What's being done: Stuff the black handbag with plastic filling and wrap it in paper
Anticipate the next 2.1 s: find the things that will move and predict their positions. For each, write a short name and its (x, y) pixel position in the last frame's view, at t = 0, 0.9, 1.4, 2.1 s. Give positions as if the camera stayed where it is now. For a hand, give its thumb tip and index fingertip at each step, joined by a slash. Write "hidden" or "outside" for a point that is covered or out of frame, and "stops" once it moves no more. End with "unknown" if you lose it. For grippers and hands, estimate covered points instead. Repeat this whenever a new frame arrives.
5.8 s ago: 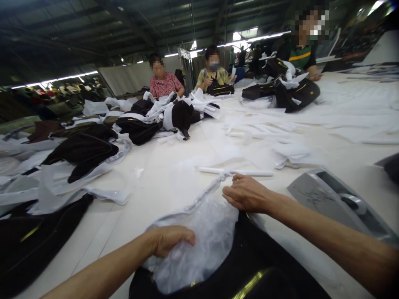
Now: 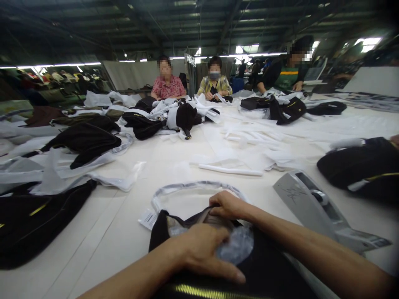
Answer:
black handbag with gold zipper: (228, 270) (210, 237) (188, 243) (206, 242)
clear plastic filling: (232, 245) (196, 212) (220, 235) (213, 223)
left hand: (249, 285)/(231, 245) (188, 204)/(184, 203) (185, 200)/(179, 201) (195, 209)/(192, 208)
right hand: (211, 211)/(211, 211) (194, 219)/(196, 216) (194, 253)/(195, 244) (206, 236)/(201, 232)

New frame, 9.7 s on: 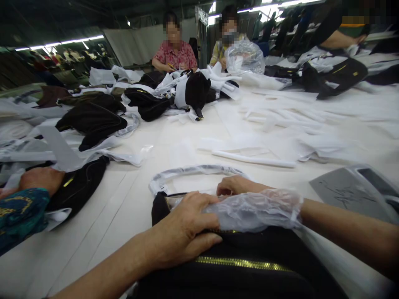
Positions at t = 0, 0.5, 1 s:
clear plastic filling: (252, 212) (260, 229) (256, 236)
left hand: (220, 240)/(226, 237) (225, 253)/(216, 248) (219, 244)/(212, 243)
right hand: (225, 209)/(224, 206) (226, 215)/(226, 209) (234, 218)/(229, 214)

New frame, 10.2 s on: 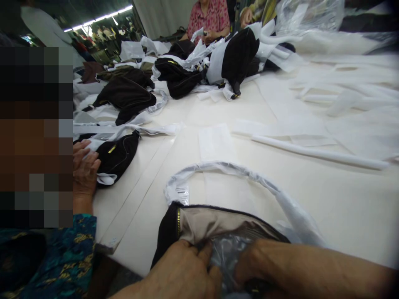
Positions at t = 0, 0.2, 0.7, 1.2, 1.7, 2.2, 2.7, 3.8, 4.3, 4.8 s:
black handbag with gold zipper: (221, 262) (224, 259) (259, 274) (248, 265) (253, 251) (253, 258) (266, 249) (241, 254) (245, 261) outside
clear plastic filling: (233, 260) (234, 261) (243, 243) hidden hidden hidden hidden hidden hidden hidden
left hand: outside/(211, 271) (141, 191)/(169, 203) (228, 276)/(206, 261) (237, 226)/(224, 226) (243, 218)/(229, 219) (284, 212)/(280, 202) (317, 204)/(316, 207) (198, 196)/(195, 200) (191, 193)/(191, 197) (169, 244)/(179, 230)

